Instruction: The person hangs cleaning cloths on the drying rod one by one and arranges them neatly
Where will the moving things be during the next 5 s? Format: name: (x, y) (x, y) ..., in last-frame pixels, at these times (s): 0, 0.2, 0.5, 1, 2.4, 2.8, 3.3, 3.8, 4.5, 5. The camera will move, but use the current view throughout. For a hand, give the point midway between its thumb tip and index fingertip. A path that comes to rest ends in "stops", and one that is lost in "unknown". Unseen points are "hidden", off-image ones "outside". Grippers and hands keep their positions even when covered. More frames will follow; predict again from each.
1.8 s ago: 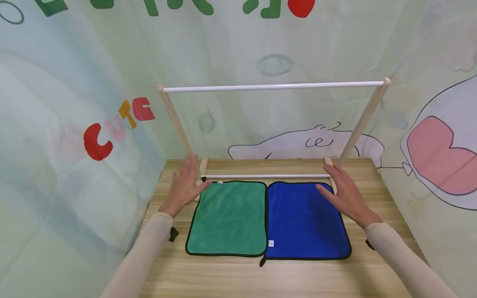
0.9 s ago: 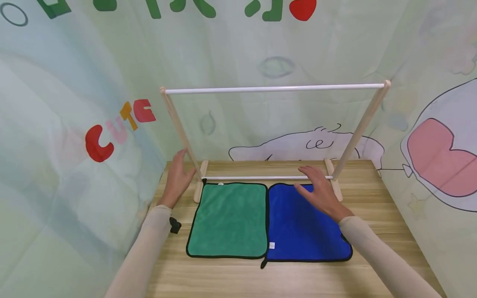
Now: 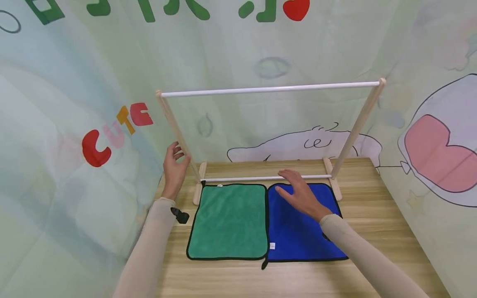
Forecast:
right hand: (268, 181) (265, 182) (262, 183) (253, 188) (230, 192) (227, 191) (226, 193) (227, 196) (224, 193) (222, 190)

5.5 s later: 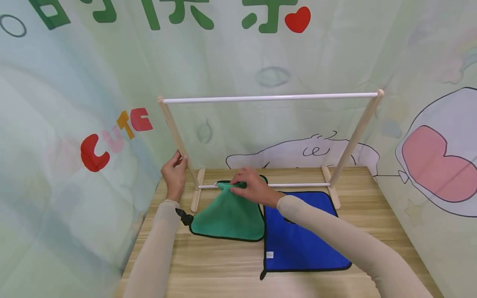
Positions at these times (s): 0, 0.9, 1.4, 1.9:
green cleaning cloth: (233, 214) (233, 178) (230, 166) (231, 141)
right hand: (221, 188) (218, 158) (216, 137) (217, 110)

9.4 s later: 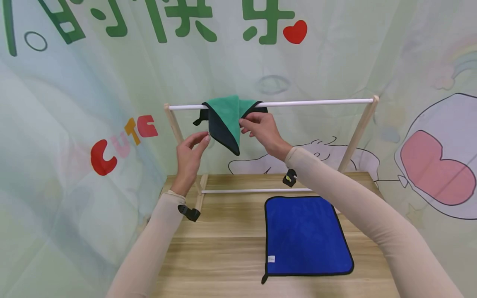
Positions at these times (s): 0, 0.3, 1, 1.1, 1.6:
left hand: (200, 135) (209, 131) (214, 120) (215, 118) (198, 110)
right hand: (231, 123) (230, 123) (228, 122) (229, 121) (239, 113)

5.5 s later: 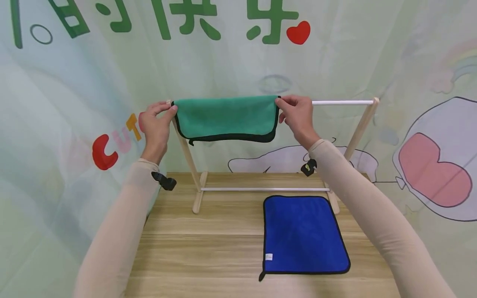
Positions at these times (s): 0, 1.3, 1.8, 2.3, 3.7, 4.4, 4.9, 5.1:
left hand: (167, 105) (168, 118) (167, 127) (174, 139) (180, 153) stops
right hand: (265, 102) (262, 116) (274, 126) (277, 149) (289, 190) (295, 197) (297, 204) (296, 207)

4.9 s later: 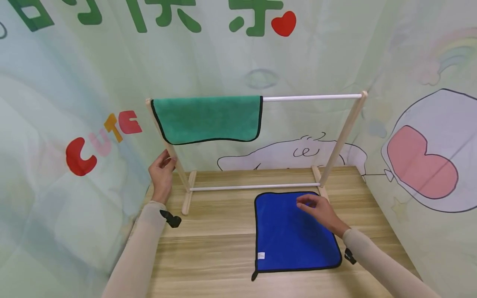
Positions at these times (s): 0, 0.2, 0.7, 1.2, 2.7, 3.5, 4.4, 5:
blue cleaning cloth: (296, 231) (296, 231) (296, 231) (296, 231) (295, 234) (294, 236) (287, 229) (287, 211)
right hand: (287, 202) (287, 205) (284, 206) (282, 207) (282, 212) (284, 207) (282, 201) (291, 188)

